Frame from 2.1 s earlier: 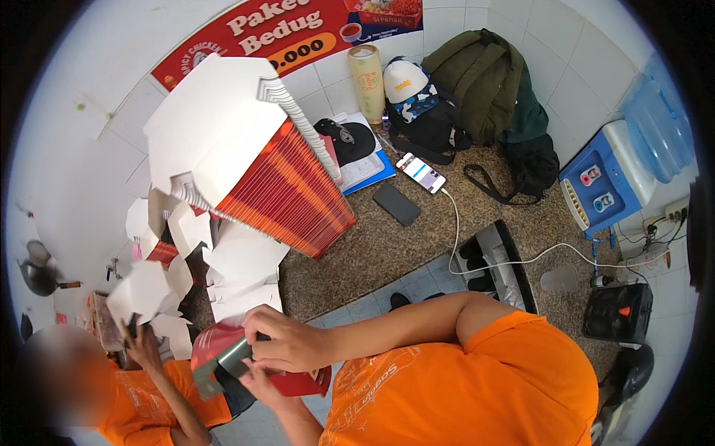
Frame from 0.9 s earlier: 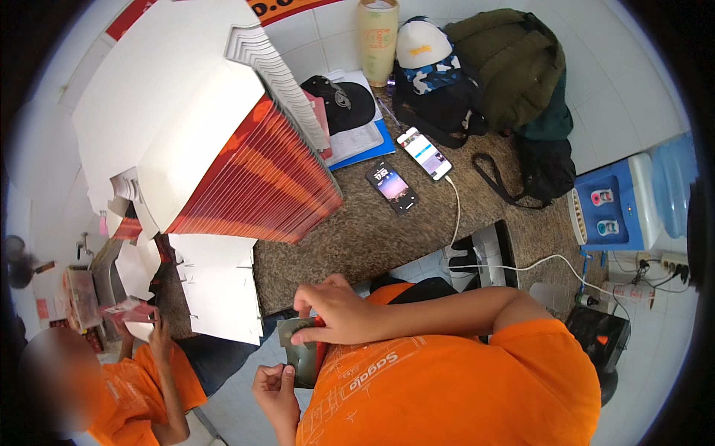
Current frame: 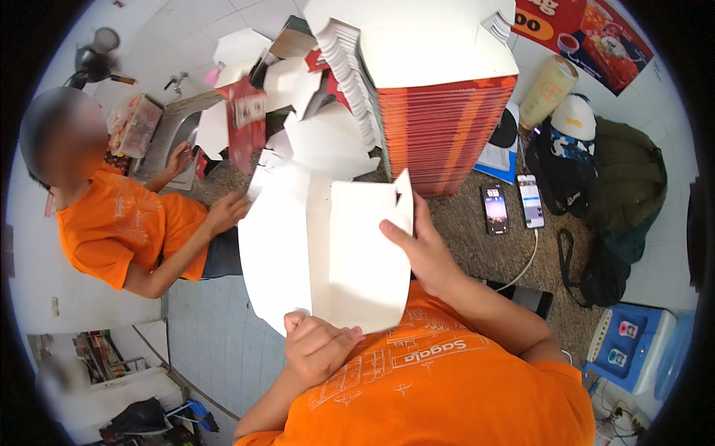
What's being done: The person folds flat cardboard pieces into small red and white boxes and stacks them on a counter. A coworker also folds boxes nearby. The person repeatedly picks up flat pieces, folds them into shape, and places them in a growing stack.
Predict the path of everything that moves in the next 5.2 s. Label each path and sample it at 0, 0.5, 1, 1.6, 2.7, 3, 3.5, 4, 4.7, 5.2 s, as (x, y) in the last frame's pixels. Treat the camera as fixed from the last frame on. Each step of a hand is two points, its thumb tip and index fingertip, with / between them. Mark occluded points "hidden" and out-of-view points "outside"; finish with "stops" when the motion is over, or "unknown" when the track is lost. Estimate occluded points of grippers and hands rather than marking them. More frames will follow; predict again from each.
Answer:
red and white cardboard box: (330, 251) (299, 268) (319, 260) (361, 274) (267, 244) (480, 347) outside (442, 25) (438, 37) (429, 24)
red and white cardboard box: hidden hidden hidden hidden hidden hidden hidden hidden (227, 195) (266, 187)
left hand: (356, 328)/(350, 332) (282, 256)/(296, 247) (322, 273)/(316, 252) (339, 302)/(325, 279) (227, 312)/(250, 252) (341, 404)/(337, 311) (400, 118)/(379, 55) (404, 113)/(366, 61) (401, 119)/(389, 62) (320, 207)/(298, 187)
right hand: (381, 222)/(390, 190) (360, 288)/(341, 262) (332, 280)/(311, 246) (378, 319)/(353, 287) (338, 311)/(360, 232) (431, 220)/(430, 201) (501, 17)/(498, 23) (492, 54)/(495, 29) (485, 53)/(494, 43) (505, 21)/(529, 23)

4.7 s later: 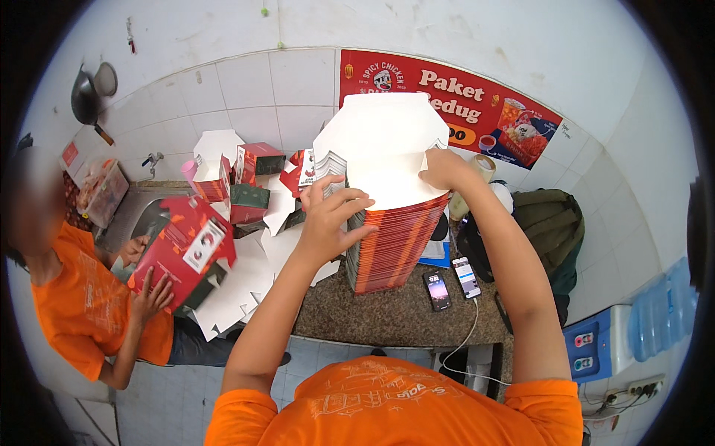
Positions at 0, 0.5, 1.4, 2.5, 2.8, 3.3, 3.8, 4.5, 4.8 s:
red and white cardboard box: (237, 284) (239, 284) (242, 315) (201, 343) (236, 371) (244, 347) (285, 331) (322, 383) (324, 389)
flat white cardboard box blank: hidden hidden (274, 300) (274, 329) (263, 311) (245, 322) stops
left hand: (371, 231)/(368, 192) (288, 305)/(268, 287) (252, 334)/(249, 333) (204, 370)/(200, 358) (211, 373)/(197, 352) (263, 344)/(271, 338) (297, 337)/(294, 320) (306, 383)/(301, 365) (305, 386)/(294, 362)
right hand: (425, 173)/(431, 162) (443, 156)/(458, 150) (318, 378)/(312, 349) (302, 324)/(298, 325) (304, 308)/(310, 302) (273, 367)/(261, 331) (306, 352)/(307, 313) (328, 381)/(321, 362) (333, 408)/(316, 372)

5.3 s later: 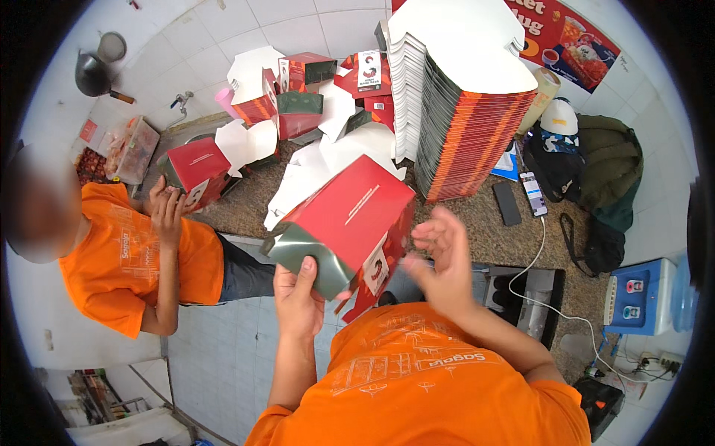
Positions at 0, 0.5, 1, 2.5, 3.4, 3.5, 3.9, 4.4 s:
red and white cardboard box: (344, 232) (367, 224) (353, 223) (408, 237) (485, 12) (479, 17) (462, 28) (454, 44)
left hand: (314, 261)/(309, 238) (322, 246)/(333, 235) (338, 235)/(351, 227) (419, 281)/(394, 231) (446, 117)/(437, 68) (446, 122)/(435, 76) (454, 119)/(426, 73) (454, 112)/(441, 77)
right hand: (411, 256)/(424, 228) (368, 297)/(375, 283) (383, 277)/(387, 269) (404, 283)/(395, 268) (504, 42)/(502, 52) (502, 48)/(501, 58) (499, 61)/(499, 42) (503, 61)/(497, 50)

